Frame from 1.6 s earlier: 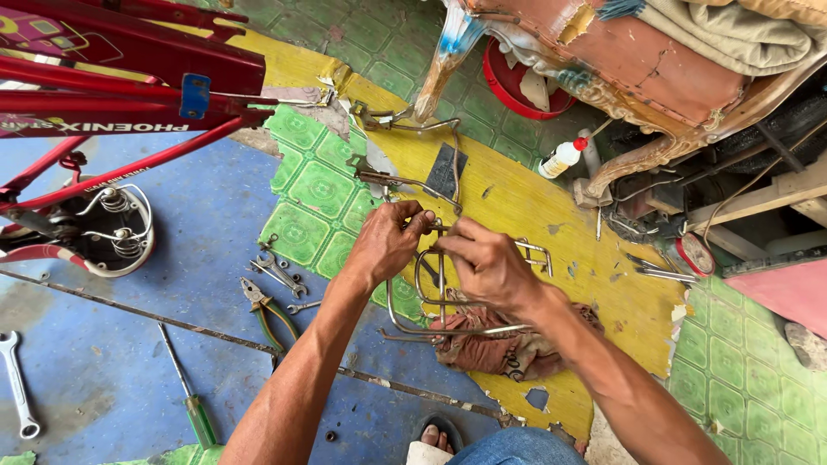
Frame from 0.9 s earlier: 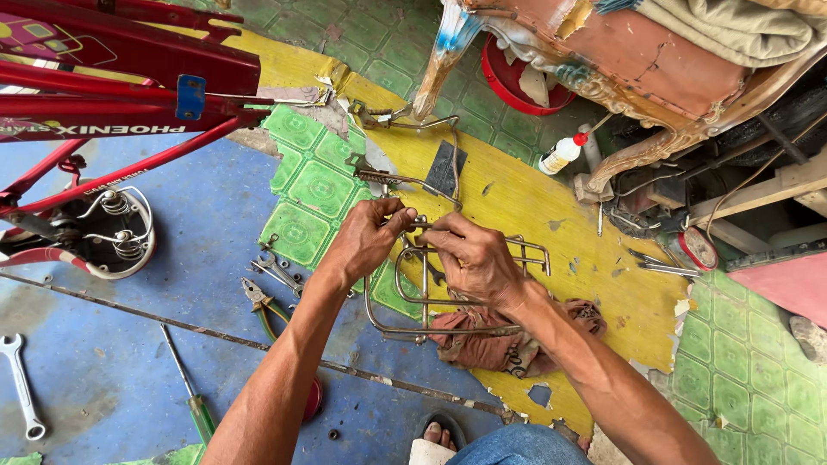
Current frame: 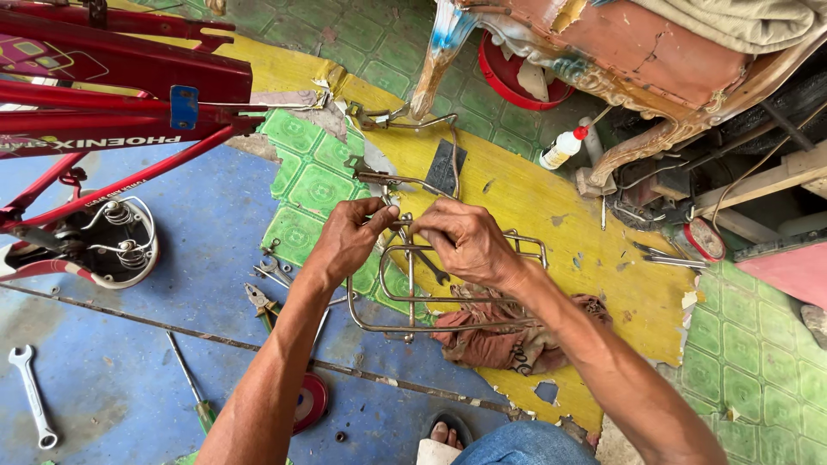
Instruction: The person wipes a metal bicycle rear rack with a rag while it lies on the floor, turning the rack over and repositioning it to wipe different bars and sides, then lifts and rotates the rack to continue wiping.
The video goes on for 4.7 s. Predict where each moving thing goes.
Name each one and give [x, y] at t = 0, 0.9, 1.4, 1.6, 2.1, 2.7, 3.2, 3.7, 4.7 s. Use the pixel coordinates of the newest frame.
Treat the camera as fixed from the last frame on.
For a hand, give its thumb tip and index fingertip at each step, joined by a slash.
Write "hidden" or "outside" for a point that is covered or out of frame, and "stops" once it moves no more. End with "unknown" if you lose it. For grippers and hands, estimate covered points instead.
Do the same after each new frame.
chrome wire bicycle rear rack: [442, 279] [414, 253] [439, 250] [440, 250] [438, 252] [446, 249] [443, 248] [444, 248] [455, 244]
dirty reddish-brown rag: [510, 336] [510, 336] [510, 336] [510, 336] [510, 336] [510, 336] [510, 336] [527, 312] [483, 287]
left hand: [395, 207]/[392, 221] [352, 198]/[344, 210] [403, 228]/[371, 211] [407, 232]/[368, 211] [407, 232]/[369, 210] [417, 232]/[383, 213] [410, 228]/[376, 213] [409, 228]/[374, 211] [424, 223]/[391, 204]
right hand: [425, 234]/[415, 231] [440, 225]/[431, 218] [418, 280]/[405, 276] [425, 298]/[403, 290] [413, 300]/[399, 294] [435, 295]/[418, 292] [441, 296]/[422, 292] [470, 327]/[467, 319] [428, 308]/[424, 283]

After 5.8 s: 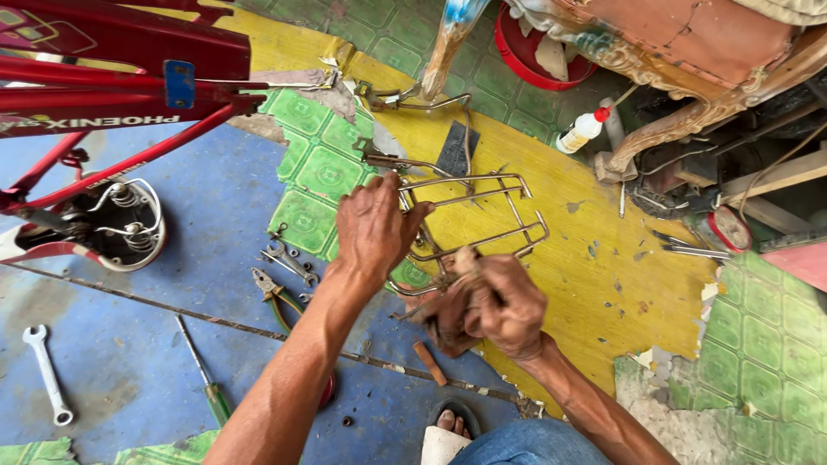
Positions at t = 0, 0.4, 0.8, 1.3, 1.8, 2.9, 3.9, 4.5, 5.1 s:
dirty reddish-brown rag: [459, 307] [443, 298] [431, 293] [445, 305] [413, 298] [401, 303] [522, 333] [508, 333] [508, 333]
small brown stick tool: [430, 363] [430, 363] [430, 363] [430, 363] [430, 363] [430, 363] [430, 363] [409, 344] [537, 280]
left hand: [430, 208]/[394, 187] [408, 191]/[392, 193] [397, 188]/[389, 195] [397, 188]/[390, 196] [388, 197]/[385, 193] [390, 191]/[387, 195] [429, 211]/[388, 191] [420, 203]/[382, 190] [417, 196]/[387, 190]
right hand: [474, 274]/[472, 258] [442, 278]/[428, 259] [440, 237]/[432, 223] [433, 251]/[419, 246] [413, 210]/[402, 193] [419, 217]/[400, 196] [570, 276]/[577, 264] [418, 346]/[423, 336] [541, 279]/[548, 268]

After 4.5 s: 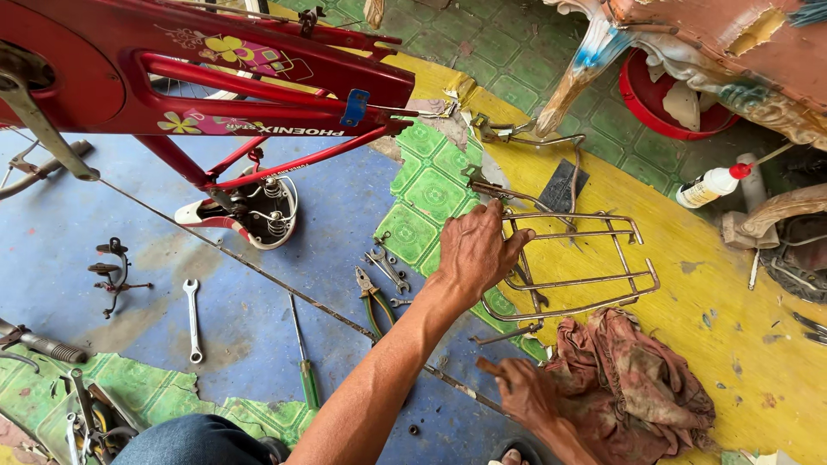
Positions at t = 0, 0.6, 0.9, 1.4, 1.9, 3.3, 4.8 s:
chrome wire bicycle rear rack: [566, 264] [566, 262] [550, 262] [562, 262] [537, 262] [524, 264] [544, 267]
small brown stick tool: [495, 371] [641, 326] [585, 230] [541, 247] [676, 263] [655, 312] hidden
left hand: [532, 235]/[495, 218] [530, 229]/[500, 219] [499, 218]/[499, 221] [505, 214]/[495, 219] [482, 216]/[467, 228] [466, 220]/[451, 227] [489, 216]/[470, 226]
right hand: [497, 377]/[503, 369] [652, 337]/[662, 326] [580, 254]/[572, 233] [535, 274]/[519, 256] [661, 280]/[666, 265] [642, 332]/[640, 323] [631, 326]/[631, 316]

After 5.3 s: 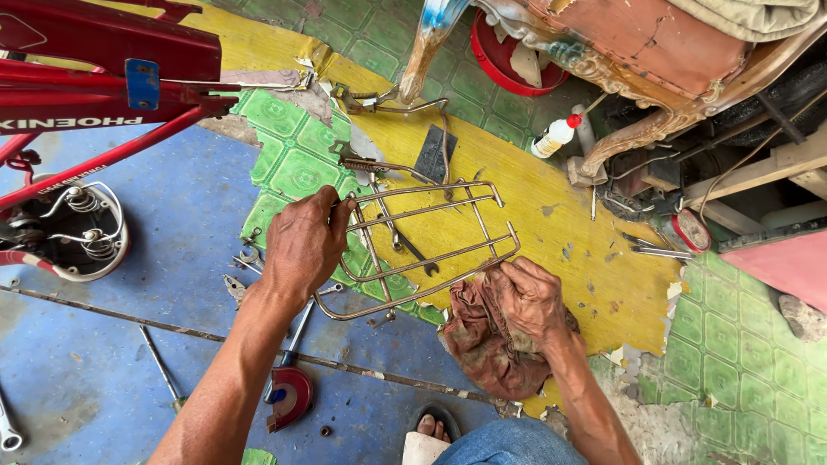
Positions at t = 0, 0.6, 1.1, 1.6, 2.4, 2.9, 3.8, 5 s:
chrome wire bicycle rear rack: [416, 245] [420, 244] [431, 241] [436, 236] [442, 240] [437, 239] [425, 244] [457, 268]
left hand: [351, 201]/[334, 214] [356, 198]/[338, 211] [367, 200]/[351, 212] [377, 195]/[362, 205] [383, 197]/[368, 202] [378, 195]/[363, 204] [365, 199]/[348, 210] [413, 220]/[398, 227]
right hand: [498, 272]/[500, 270] [495, 278]/[490, 267] [500, 264]/[499, 263] [486, 292]/[478, 289] [464, 285]/[463, 287] [512, 265]/[509, 258] [528, 282]/[525, 276] [536, 272]/[534, 284]

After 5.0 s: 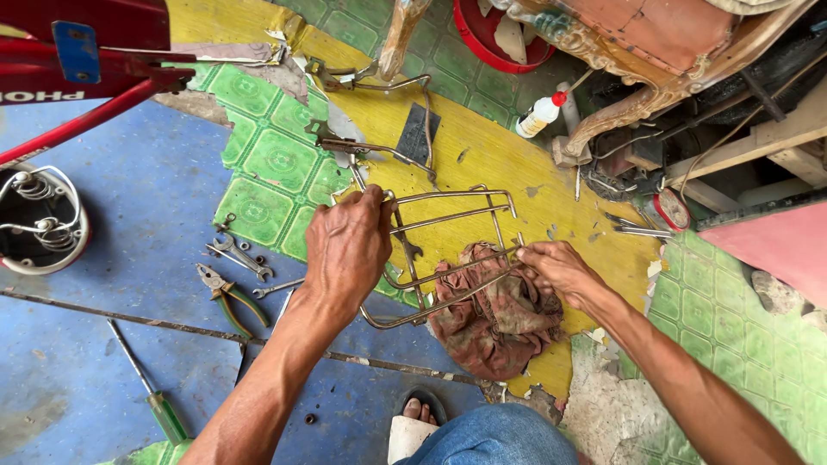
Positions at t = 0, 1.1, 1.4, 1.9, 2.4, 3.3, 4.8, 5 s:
chrome wire bicycle rear rack: [439, 252] [447, 269] [452, 272] [454, 278] [445, 270] [431, 264] [454, 265] [460, 270]
dirty reddish-brown rag: [494, 311] [494, 311] [494, 311] [494, 311] [494, 311] [494, 311] [485, 288] [486, 289]
left hand: [391, 202]/[376, 210] [398, 227]/[387, 230] [408, 229]/[396, 232] [413, 235]/[401, 236] [402, 223]/[388, 228] [391, 211]/[374, 217] [408, 224]/[398, 227] [419, 230]/[409, 231]
right hand: [519, 253]/[517, 266] [521, 271]/[527, 279] [525, 274]/[519, 280] [530, 279]/[534, 291] [525, 283]/[527, 294] [533, 288]/[534, 299] [524, 261]/[532, 247] [525, 262]/[526, 254]

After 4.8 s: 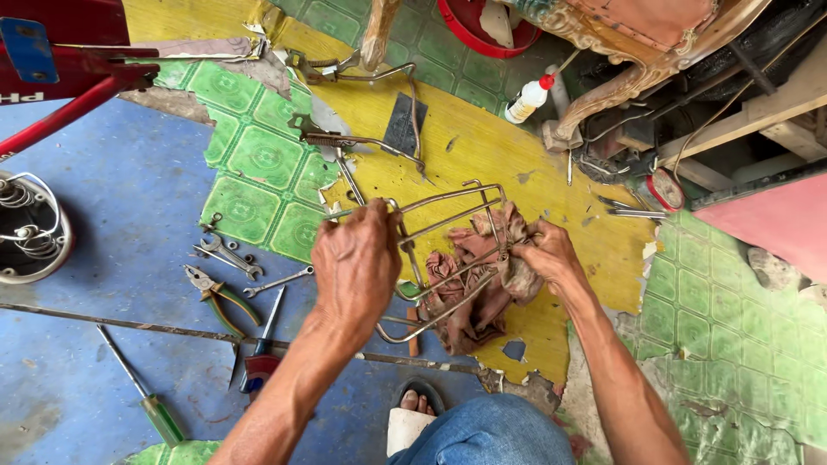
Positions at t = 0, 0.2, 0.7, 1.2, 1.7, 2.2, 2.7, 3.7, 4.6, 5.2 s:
chrome wire bicycle rear rack: [439, 254] [446, 260] [417, 249] [410, 244] [410, 238] [396, 220] [392, 217] [407, 213] stops
dirty reddish-brown rag: [478, 278] [479, 278] [485, 278] [494, 286] [488, 280] [501, 285] [493, 289] [435, 274] [437, 259] [437, 270]
left hand: [391, 215]/[381, 218] [403, 221]/[393, 223] [363, 197]/[349, 204] [355, 194]/[337, 204] [355, 187]/[337, 196] [328, 174]/[309, 188] [322, 171]/[304, 187] [347, 167]/[329, 182] stops
right hand: [516, 248]/[524, 233] [517, 249]/[518, 242] [529, 261]/[520, 242] [552, 250]/[541, 240] [531, 235]/[526, 225] [417, 331]/[431, 314] [488, 271]/[519, 248] [474, 230]/[479, 237] [475, 230]/[487, 227] [474, 235]/[480, 223]

